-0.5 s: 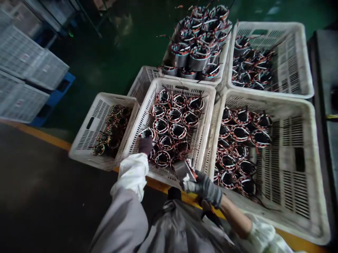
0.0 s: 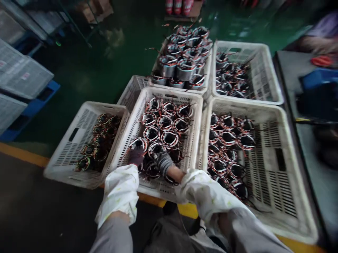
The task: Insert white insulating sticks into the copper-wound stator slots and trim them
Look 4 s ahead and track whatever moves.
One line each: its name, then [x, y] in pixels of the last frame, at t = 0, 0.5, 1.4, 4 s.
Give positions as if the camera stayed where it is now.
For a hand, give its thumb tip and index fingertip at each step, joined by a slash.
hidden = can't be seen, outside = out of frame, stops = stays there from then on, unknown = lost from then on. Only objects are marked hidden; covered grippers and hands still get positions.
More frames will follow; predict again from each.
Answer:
left hand: [146, 153]/[143, 149] [282, 220]/[266, 200] outside outside
right hand: [148, 163]/[149, 155] outside outside outside

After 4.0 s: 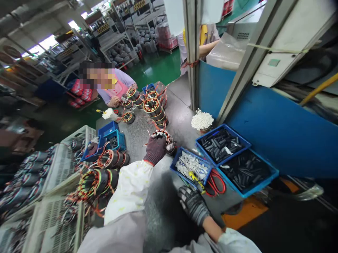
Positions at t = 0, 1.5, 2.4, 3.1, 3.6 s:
copper-wound stator: [161, 138] [141, 216] [148, 212] stops
left hand: [169, 146]/[166, 144] [136, 231]/[141, 214] [140, 203]/[142, 198] stops
right hand: [182, 202]/[174, 195] [197, 203]/[198, 198] unknown

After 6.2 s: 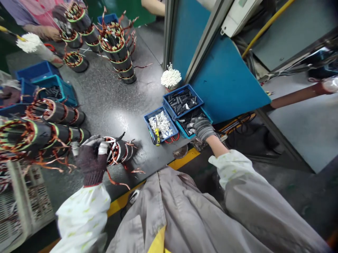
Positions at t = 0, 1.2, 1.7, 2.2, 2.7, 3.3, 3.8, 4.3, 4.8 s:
copper-wound stator: [111, 150] [110, 153] [108, 154] [106, 160] [91, 165] [86, 168] [86, 167] [91, 167] [96, 165]
left hand: [105, 145]/[105, 144] [103, 147]/[103, 144] [102, 147]/[102, 145] [104, 148]/[101, 144] [105, 170]/[107, 161] [82, 162]/[81, 154] [93, 162]/[89, 156] [92, 155]/[94, 155] [96, 162]/[92, 159]
right hand: [192, 130]/[190, 128] [131, 143]/[133, 139] [130, 139]/[131, 139] [73, 143]/[75, 139] [111, 161]/[113, 162] [104, 172]/[105, 163] [100, 165]/[106, 168] [99, 145]/[109, 148] [80, 142]/[88, 145]

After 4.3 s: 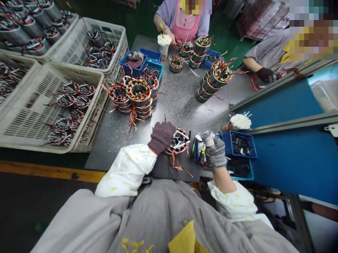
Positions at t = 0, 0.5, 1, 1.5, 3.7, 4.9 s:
copper-wound stator: [177, 141] [175, 140] [175, 136] [140, 135] stops
left hand: [173, 132]/[172, 132] [169, 138]/[163, 133] [184, 148]/[178, 142] [151, 143]/[146, 138] [165, 145]/[161, 138] [177, 137]/[176, 136]
right hand: [204, 133]/[197, 138] [184, 121]/[178, 124] [205, 122]/[199, 130] unknown

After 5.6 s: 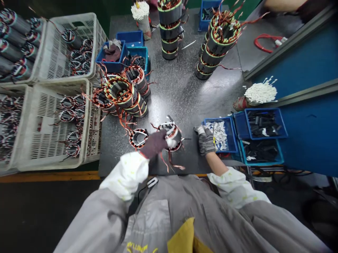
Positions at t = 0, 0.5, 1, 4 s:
copper-wound stator: [169, 134] [154, 119] stops
copper-wound stator: [176, 143] [174, 141] [172, 142] [173, 154]
left hand: [174, 142]/[169, 136] [166, 140]/[168, 134] unknown
right hand: [196, 127]/[193, 127] [177, 145]/[174, 143] [174, 150]/[174, 147] [167, 134]/[165, 137]

